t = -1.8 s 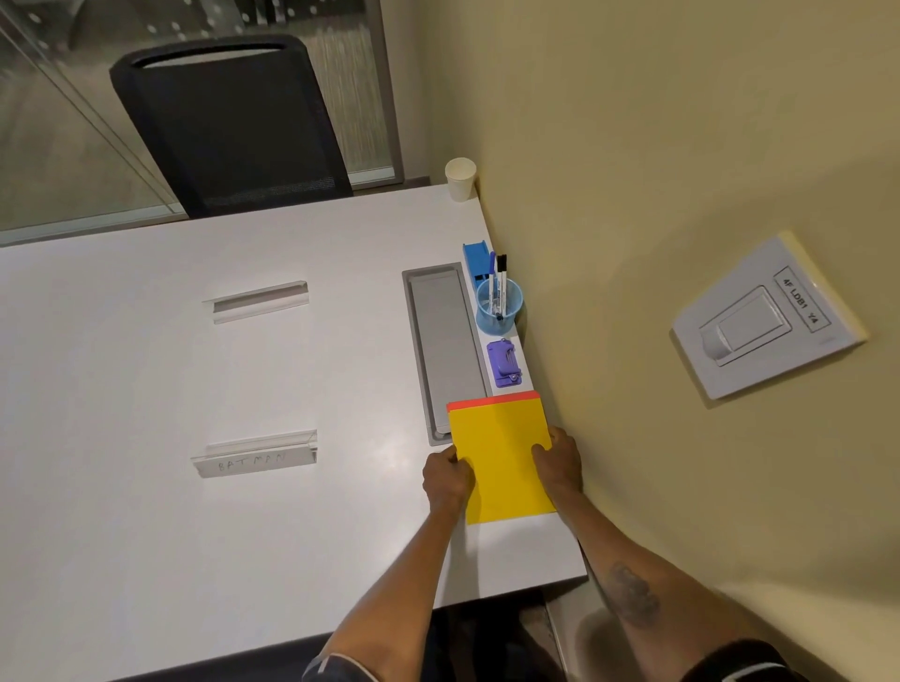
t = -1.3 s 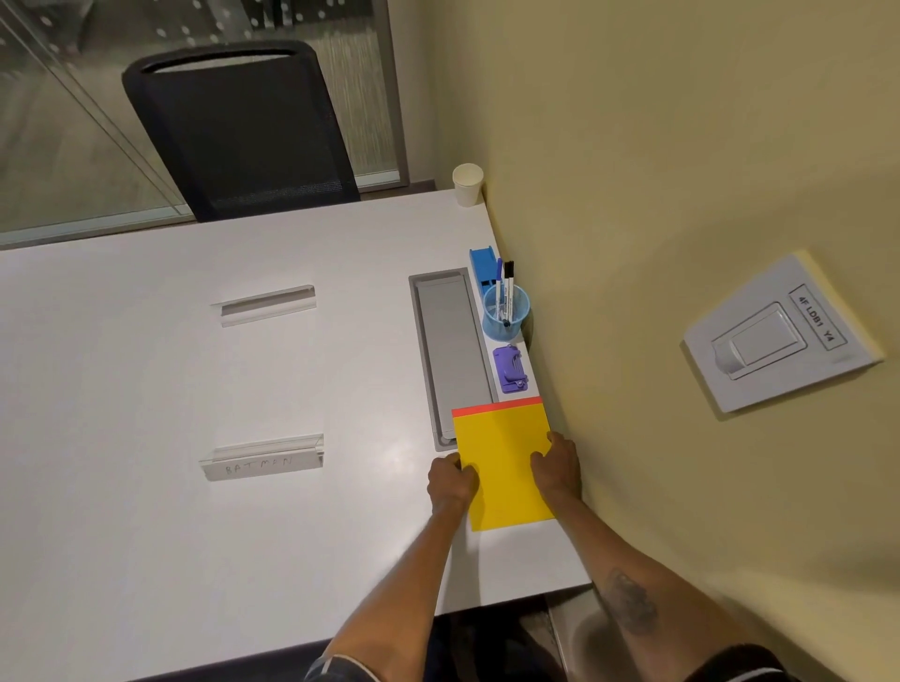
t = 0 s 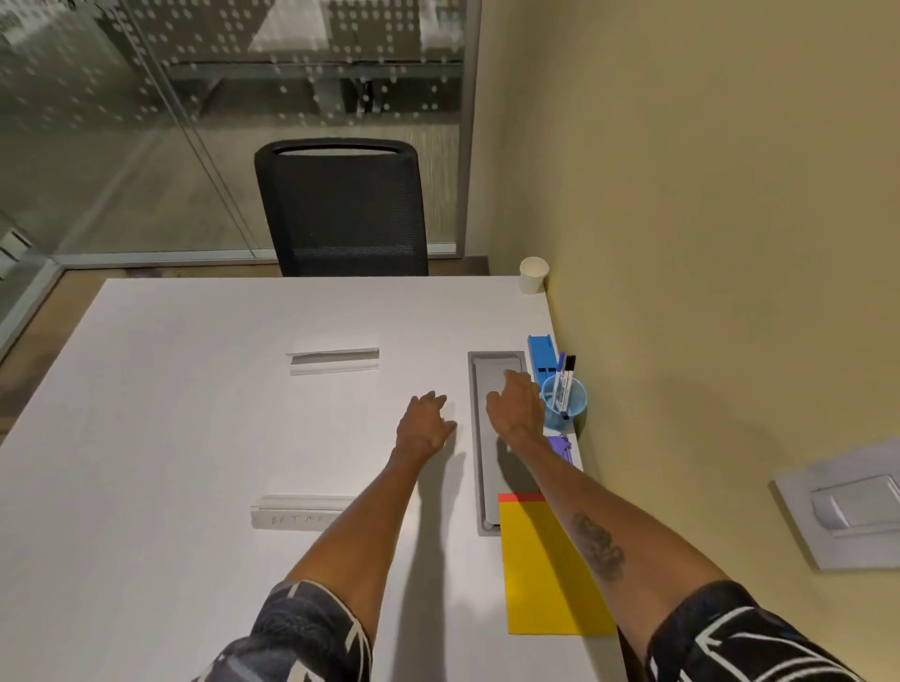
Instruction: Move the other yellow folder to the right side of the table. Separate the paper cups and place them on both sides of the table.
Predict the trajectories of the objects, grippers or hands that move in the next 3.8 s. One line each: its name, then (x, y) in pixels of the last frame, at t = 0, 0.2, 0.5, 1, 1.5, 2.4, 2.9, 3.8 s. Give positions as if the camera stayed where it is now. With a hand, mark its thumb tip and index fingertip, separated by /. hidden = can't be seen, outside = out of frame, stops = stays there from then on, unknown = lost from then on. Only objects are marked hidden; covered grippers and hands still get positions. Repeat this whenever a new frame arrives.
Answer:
white paper cup: (533, 271) (533, 271) (533, 271) (533, 271) (533, 271) (533, 271) (533, 271) (500, 292)
white paper cup: (532, 281) (532, 281) (532, 281) (532, 281) (532, 281) (532, 281) (529, 281) (496, 303)
left hand: (453, 418)/(440, 394) (448, 394)/(436, 372) (443, 386)/(432, 361) (439, 394)/(429, 363) (449, 406)/(439, 370) (445, 423)/(441, 370) (444, 424)/(440, 371) (453, 404)/(443, 375)
right hand: (499, 392)/(507, 376) (499, 364)/(509, 345) (503, 339)/(513, 323) (506, 325)/(517, 311) (519, 313)/(529, 299) (533, 288)/(539, 272) (536, 280)/(539, 277) (499, 299)/(505, 300)

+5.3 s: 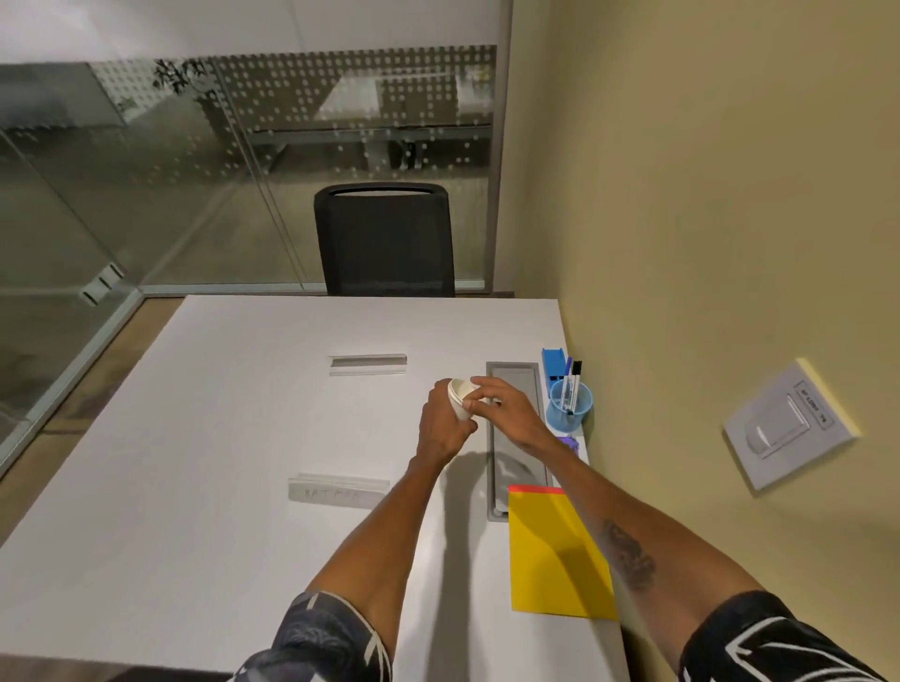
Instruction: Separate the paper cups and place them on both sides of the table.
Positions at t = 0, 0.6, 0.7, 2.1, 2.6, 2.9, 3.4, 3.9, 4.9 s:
white paper cup: (463, 394) (433, 445) (424, 458) (333, 546) (237, 537) (116, 582) outside outside outside
white paper cup: (460, 404) (430, 451) (421, 463) (328, 561) (204, 599) (42, 648) outside outside outside
left hand: (475, 425)/(462, 395) (444, 476)/(432, 435) (431, 491)/(423, 445) (361, 593)/(329, 541) (235, 619)/(189, 568) (71, 667)/(21, 620) outside outside outside
right hand: (468, 405)/(466, 402) (430, 453)/(434, 437) (419, 467)/(422, 441) (321, 577)/(356, 497) (218, 555)/(244, 512) (80, 609)/(138, 547) outside outside outside

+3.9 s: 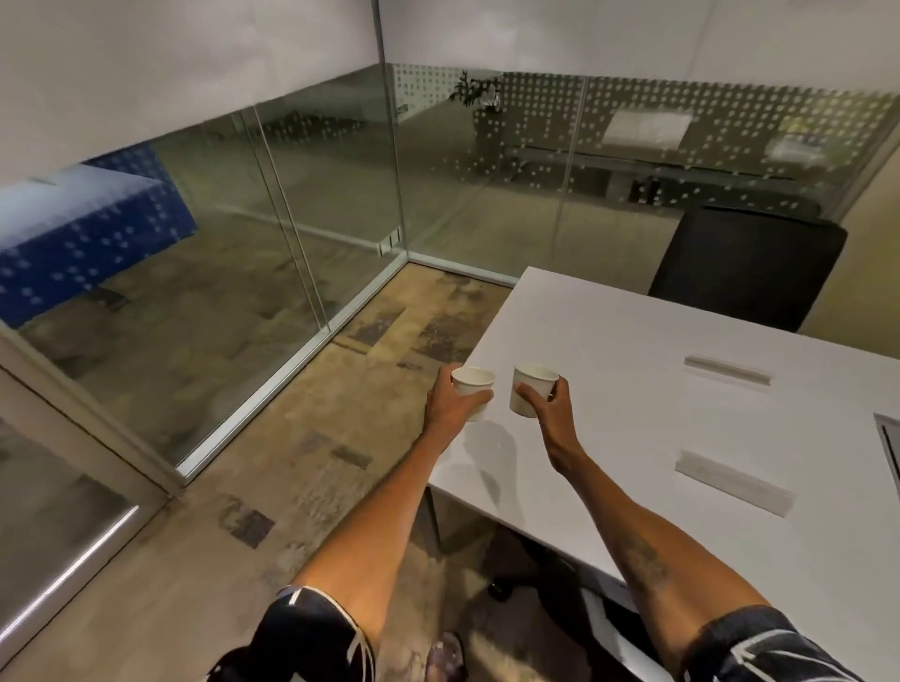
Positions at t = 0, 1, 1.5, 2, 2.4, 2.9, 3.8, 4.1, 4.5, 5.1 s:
white paper cup: (532, 389) (470, 304) (486, 295) (546, 285) (582, 299) (623, 327) (639, 368) (641, 394) (650, 415) (652, 425)
white paper cup: (472, 388) (428, 278) (450, 263) (522, 252) (561, 262) (615, 284) (654, 321) (654, 343) (660, 355) (657, 366)
left hand: (494, 395)/(464, 369) (430, 275)/(433, 262) (451, 256)/(458, 247) (521, 245)/(535, 237) (562, 256)/(577, 250) (611, 278)/(632, 276) (645, 315)/(674, 317) (642, 335)/(673, 339) (649, 349)/(678, 351) (645, 360)/(675, 363)
right hand: (520, 387)/(542, 372) (452, 285)/(477, 290) (469, 274)/(496, 282) (535, 261)/(562, 272) (574, 273)/(600, 287) (618, 299)/(644, 320) (630, 340)/(653, 366) (631, 366)/(655, 396) (636, 391)/(665, 415) (638, 402)/(667, 425)

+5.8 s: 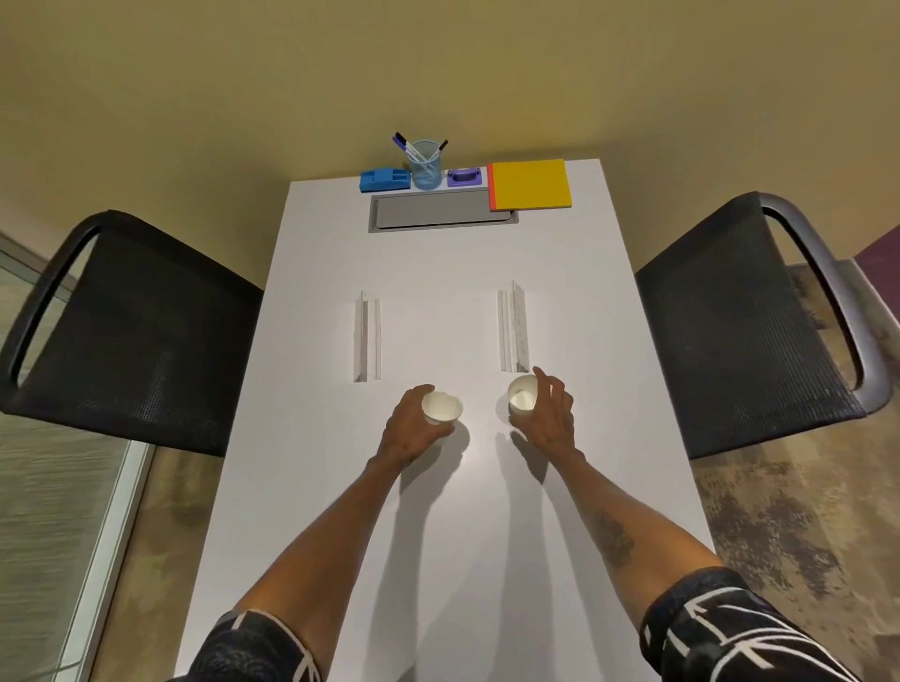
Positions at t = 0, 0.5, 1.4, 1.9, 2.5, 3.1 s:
white paper cup: (442, 411) (392, 418) (335, 412) (351, 409) stops
left hand: (454, 427)/(430, 389) (402, 436)/(381, 397) (337, 433)/(325, 394) (354, 423)/(341, 390) (366, 437)/(342, 382) (349, 423)/(335, 388)
right hand: (514, 419)/(537, 373) (480, 414)/(500, 382) (403, 425)/(412, 407) (416, 424)/(427, 407) (424, 428)/(436, 410) (414, 441)/(429, 418)

